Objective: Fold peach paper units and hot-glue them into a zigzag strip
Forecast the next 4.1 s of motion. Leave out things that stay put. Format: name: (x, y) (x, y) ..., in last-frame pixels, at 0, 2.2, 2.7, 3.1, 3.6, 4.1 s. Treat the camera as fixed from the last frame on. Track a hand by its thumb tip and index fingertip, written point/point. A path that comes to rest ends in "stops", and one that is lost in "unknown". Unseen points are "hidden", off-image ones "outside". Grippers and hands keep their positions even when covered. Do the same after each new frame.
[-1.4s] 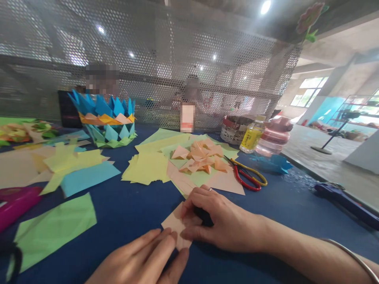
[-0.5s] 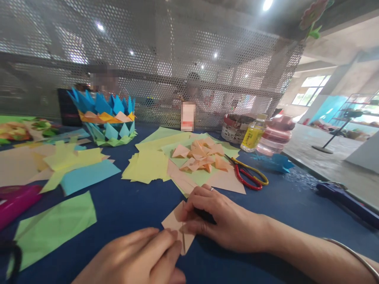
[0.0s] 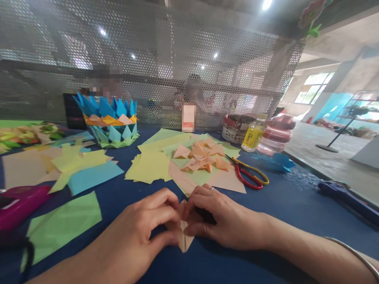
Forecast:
left hand: (179, 227)/(180, 241) (183, 271)/(187, 248) outside/(182, 254) (184, 273)/(185, 249) unknown
right hand: (188, 233)/(187, 223) (191, 229)/(190, 222) (197, 216)/(191, 219) (190, 229)/(190, 223) (199, 217)/(194, 224) (202, 232)/(192, 238)

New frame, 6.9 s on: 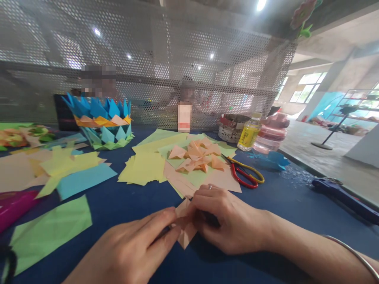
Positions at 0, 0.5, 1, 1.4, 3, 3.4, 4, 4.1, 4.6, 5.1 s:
left hand: (164, 242)/(183, 232) (167, 248)/(187, 242) (158, 247)/(186, 242) (156, 248)/(192, 241) unknown
right hand: (202, 220)/(190, 225) (192, 230)/(193, 235) (201, 225)/(194, 236) (197, 223)/(188, 238) (205, 239)/(199, 241) (206, 217)/(177, 217) (202, 219)/(191, 227) (198, 223)/(189, 231) (195, 219)/(188, 235) (202, 219)/(191, 240)

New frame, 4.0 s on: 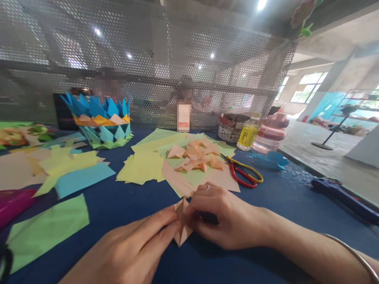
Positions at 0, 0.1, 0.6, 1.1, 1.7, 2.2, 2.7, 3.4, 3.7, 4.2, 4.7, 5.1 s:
peach folded paper unit: (182, 222) (182, 222) (180, 219) (180, 217) (179, 216) (180, 219) (183, 221) (182, 211) stops
left hand: (153, 241)/(185, 224) (155, 243)/(186, 227) (175, 247)/(187, 240) (164, 248)/(190, 235) (168, 254)/(187, 236) (162, 250)/(189, 235) (174, 244)/(185, 239) (153, 242)/(183, 228) (152, 245)/(185, 225) (149, 242)/(181, 226) (150, 242)/(185, 226) (151, 252)/(183, 229)
right hand: (200, 219)/(187, 226) (195, 222)/(186, 230) (192, 218)/(185, 234) (200, 219)/(188, 239) (204, 231)/(187, 240) (204, 231)/(196, 235) (204, 206)/(178, 211) (197, 214)/(186, 221) (196, 213)/(180, 219) (196, 212)/(187, 227) (200, 217)/(180, 225) (200, 219)/(194, 228)

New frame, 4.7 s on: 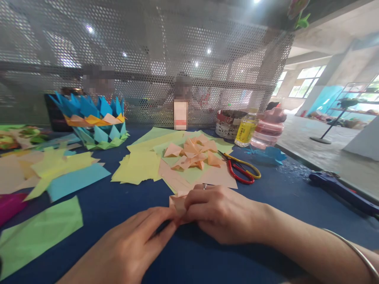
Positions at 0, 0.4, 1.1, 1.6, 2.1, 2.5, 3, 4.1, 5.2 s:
peach folded paper unit: (179, 207) (182, 209) (184, 210) (183, 210) (178, 233) (181, 208) (180, 229) (179, 218) (179, 217)
left hand: (146, 242)/(181, 225) (147, 252)/(179, 228) (145, 244)/(176, 227) (156, 215)/(173, 201) (177, 213)/(178, 217) (167, 206)/(174, 211) (160, 224)/(167, 241) (171, 210)/(165, 214) (173, 212)/(170, 225)
right hand: (196, 216)/(176, 224) (196, 217)/(191, 226) (209, 199)/(187, 201) (188, 201)/(195, 196) (179, 215)/(183, 212) (193, 203)/(187, 210) (194, 239)/(192, 231) (188, 216)/(189, 211) (184, 217)/(185, 219)

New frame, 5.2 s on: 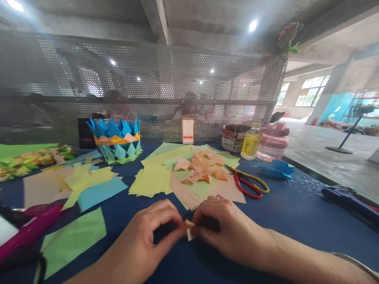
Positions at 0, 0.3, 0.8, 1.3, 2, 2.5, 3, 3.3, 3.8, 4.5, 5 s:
peach folded paper unit: (189, 230) (190, 233) (192, 233) (188, 230) (188, 230) (185, 232) (182, 236) (181, 234) (185, 236) (183, 244) (184, 232)
left hand: (184, 225)/(182, 237) (181, 226)/(178, 240) (182, 228)/(177, 242) (180, 227)/(175, 239) (180, 228)/(175, 242) (178, 230)/(176, 239) (173, 232)/(183, 223) (172, 227)/(177, 236) (177, 227)/(176, 243) (183, 230)/(178, 252) (185, 229)/(186, 236)
right hand: (194, 230)/(195, 232) (197, 233)/(198, 239) (195, 245)/(194, 231) (191, 229)/(191, 234) (192, 230)/(192, 233) (192, 229)/(194, 235) (201, 232)/(198, 246) (198, 228)/(200, 246) (189, 233)/(193, 240) (189, 244)/(190, 248) (190, 231)/(193, 237)

